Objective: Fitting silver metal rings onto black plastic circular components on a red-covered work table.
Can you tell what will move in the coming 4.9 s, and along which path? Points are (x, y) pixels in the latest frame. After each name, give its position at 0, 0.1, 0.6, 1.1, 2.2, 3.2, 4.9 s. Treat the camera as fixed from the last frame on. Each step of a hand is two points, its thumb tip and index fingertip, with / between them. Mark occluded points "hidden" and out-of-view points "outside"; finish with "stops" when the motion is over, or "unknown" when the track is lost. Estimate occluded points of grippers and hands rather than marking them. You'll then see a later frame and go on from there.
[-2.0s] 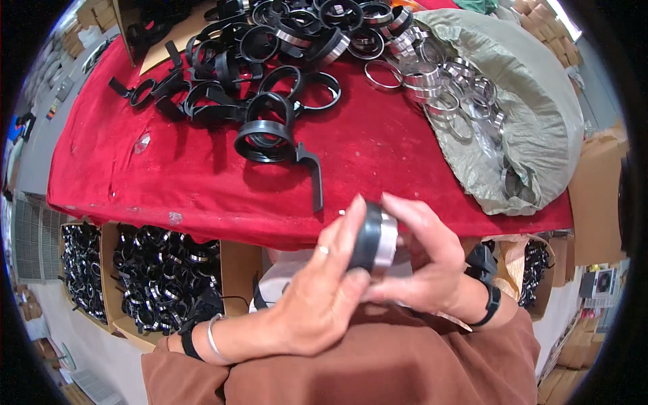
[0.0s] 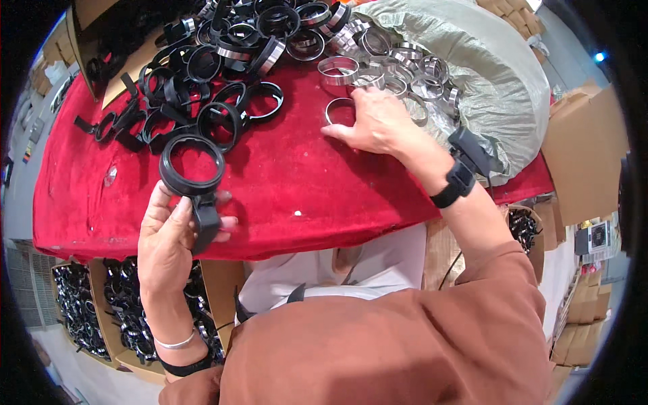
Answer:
black plastic ring with handle: (192, 167) (205, 170) (259, 175) (264, 185) hidden hidden hidden
silver metal ring: (342, 113) (344, 114) (280, 165) (261, 185) hidden hidden hidden
black plastic ring with handle: (220, 127) (220, 127) (220, 127) (220, 127) (219, 123) (272, 128) (253, 145)
silver metal ring: (338, 70) (338, 70) (338, 70) (338, 70) (338, 70) (311, 138) (308, 158)
left hand: (184, 195)/(192, 176) (190, 195)/(206, 176) (230, 180)/(230, 141) (246, 190)/(248, 149) (213, 155)/(210, 136) (287, 131)/(296, 134) (240, 142)/(267, 144)
right hand: (331, 130)/(362, 101) (332, 130)/(362, 104) (302, 193)/(302, 122) (290, 215)/(283, 139) (314, 0)/(331, 1) (325, 170)/(330, 105) (314, 193)/(319, 121)

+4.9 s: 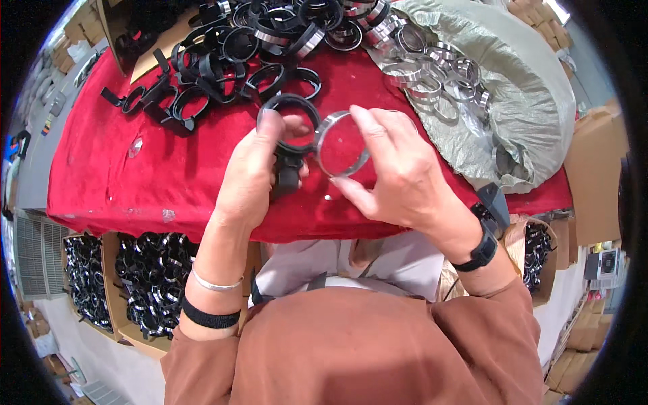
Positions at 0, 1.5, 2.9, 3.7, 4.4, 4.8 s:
black plastic ring with handle: (265, 81) (265, 81) (279, 54) (343, 92) (349, 127) (348, 145)
silver metal ring: hidden (395, 127) (391, 118) (382, 134) (370, 123) (362, 140)
left hand: (278, 119)/(303, 125) (238, 108)/(233, 84) (281, 86)/(287, 83) (351, 133)/(351, 121) (352, 174)/(349, 129) (347, 193)/(336, 116)
right hand: (347, 178)/(359, 106) outside (380, 143)/(397, 107) (391, 163)/(383, 105) (370, 158)/(386, 92) (360, 174)/(378, 103)

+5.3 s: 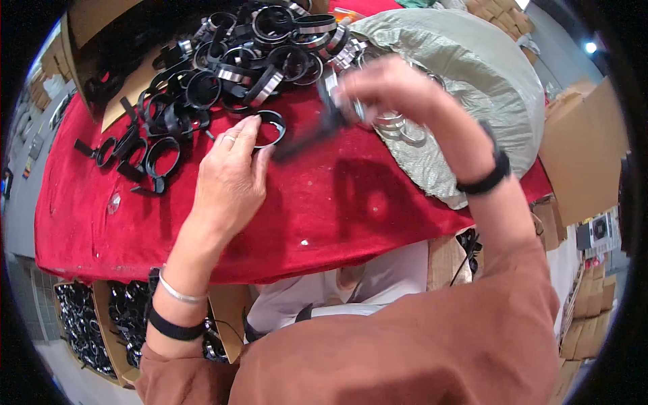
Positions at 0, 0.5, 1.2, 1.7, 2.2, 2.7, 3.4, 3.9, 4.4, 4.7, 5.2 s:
black plastic ring with handle: (266, 129) (256, 117) (267, 123) (269, 122) (260, 125) (265, 140) (255, 148) (259, 160) (274, 184) (280, 225) (289, 69)
silver metal ring: hidden (357, 106) (315, 131) (313, 145) (318, 156) (304, 188) (293, 168) (332, 167) (280, 186) (286, 225) (309, 63)
silver metal ring: hidden hidden (361, 120) (361, 128) (361, 136) (362, 145) stops
left hand: (264, 151)/(257, 123) (274, 143)/(265, 138) (287, 132)/(295, 136) (275, 150)/(284, 134) (281, 176)/(280, 138) (276, 161)/(280, 151) (271, 190)/(272, 162) (246, 174)/(272, 164) (273, 224)/(263, 159) (304, 268)/(257, 188) (248, 187)/(240, 165)
right hand: (335, 95)/(333, 88) (350, 109)/(373, 91) (361, 122)/(369, 140) (350, 136)/(344, 142) (348, 157)/(343, 144) (346, 182)/(331, 174) (308, 196)/(302, 133) (333, 196)/(335, 126) (294, 216)/(290, 145) (306, 256)/(289, 178) (308, 67)/(301, 64)

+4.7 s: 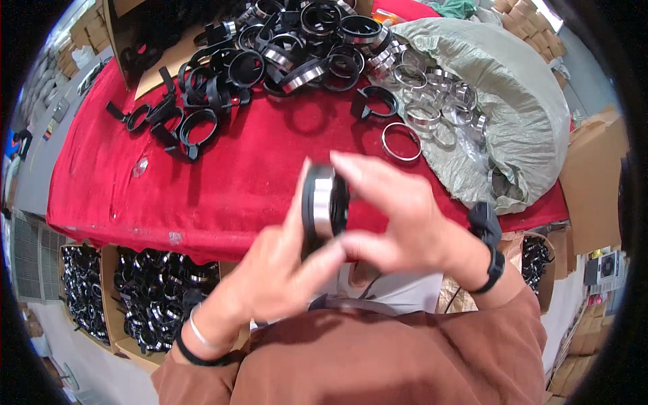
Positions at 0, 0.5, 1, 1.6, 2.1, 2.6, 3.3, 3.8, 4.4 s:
black plastic ring with handle: (317, 202) (344, 56) hidden hidden hidden hidden hidden hidden hidden
silver metal ring: (326, 200) (363, 53) hidden hidden hidden hidden hidden hidden hidden
black plastic ring with handle: (198, 128) (198, 128) (192, 122) (196, 130) (242, 165) (305, 156) (332, 154) (333, 171) (340, 195)
silver metal ring: (402, 142) (402, 142) (402, 142) (398, 136) (368, 155) (401, 157) (377, 186) (377, 175) (340, 188)
left hand: (337, 246)/(301, 162) (293, 158)/(289, 136) (223, 151)/(207, 141) (204, 154)/(192, 146) (234, 165)/(242, 168) (323, 181)/(309, 151) (338, 185)/(342, 155) (294, 148)/(330, 142) (315, 181)/(330, 152)
right hand: (341, 235)/(338, 154) (363, 56)/(354, 54) (398, 93)/(402, 80) (393, 149)/(411, 117) (379, 175)/(378, 124) (384, 190)/(419, 130) (383, 212)/(387, 154) (382, 211)/(386, 139) (352, 232)/(356, 155)

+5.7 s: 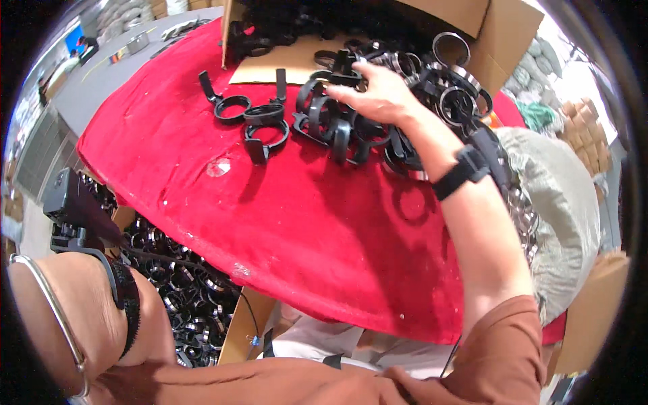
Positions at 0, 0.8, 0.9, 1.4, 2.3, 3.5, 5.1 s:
black plastic ring with handle: hidden (407, 208) (403, 212) (404, 215) (404, 227) (448, 233) (439, 279)
silver metal ring: hidden hidden hidden hidden (480, 241) (453, 247) (453, 247)
silver metal ring: hidden hidden hidden hidden (491, 245) (477, 266) (477, 266)
silver metal ring: hidden hidden hidden hidden hidden (497, 201) (442, 331)
right hand: (334, 95)/(356, 75) (385, 275)/(390, 232) (430, 266)/(447, 236) (457, 202)/(463, 188) (477, 264)/(477, 259) (500, 208)/(500, 205) outside

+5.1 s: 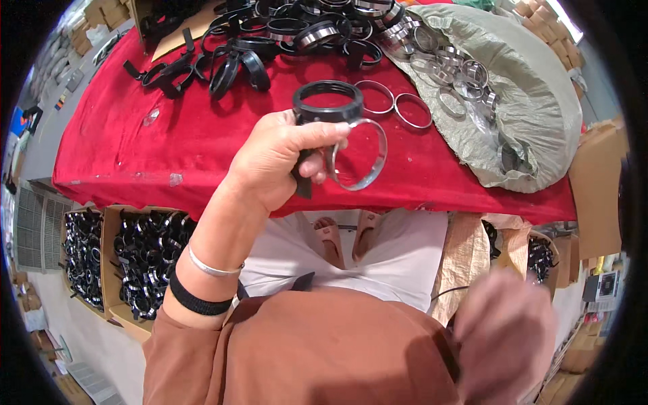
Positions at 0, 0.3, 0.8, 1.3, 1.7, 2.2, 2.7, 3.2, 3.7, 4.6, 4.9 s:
black plastic ring with handle: (328, 103) (334, 105) (326, 104) (340, 124) (347, 135) (342, 161) (340, 162) (333, 166) outside hidden hidden
black plastic ring with handle: (225, 76) (225, 76) (225, 76) (225, 76) (225, 76) (225, 76) (225, 76) (225, 76) (222, 80) (226, 125) (274, 124)
silver metal ring: (357, 154) (356, 161) (360, 152) (381, 134) (361, 134) (360, 161) (358, 159) (343, 167) outside hidden hidden
left hand: (344, 124)/(338, 131) (349, 138)/(345, 130) (345, 130)/(338, 129) (308, 119)/(313, 96) (338, 152)/(348, 125) (345, 169)/(331, 114) (328, 154)/(329, 117) (326, 178)/(323, 127) (215, 105)/(206, 91) (199, 113)/(214, 120) (225, 152)/(263, 146)
right hand: (529, 338)/(488, 338) (380, 161)/(375, 153) (374, 190)/(386, 118) (369, 169)/(388, 101) (355, 169)/(370, 103) (361, 195)/(365, 120) (353, 196)/(359, 120) (332, 211)/(345, 140) outside (318, 120)/(338, 63) (313, 207)/(317, 188)

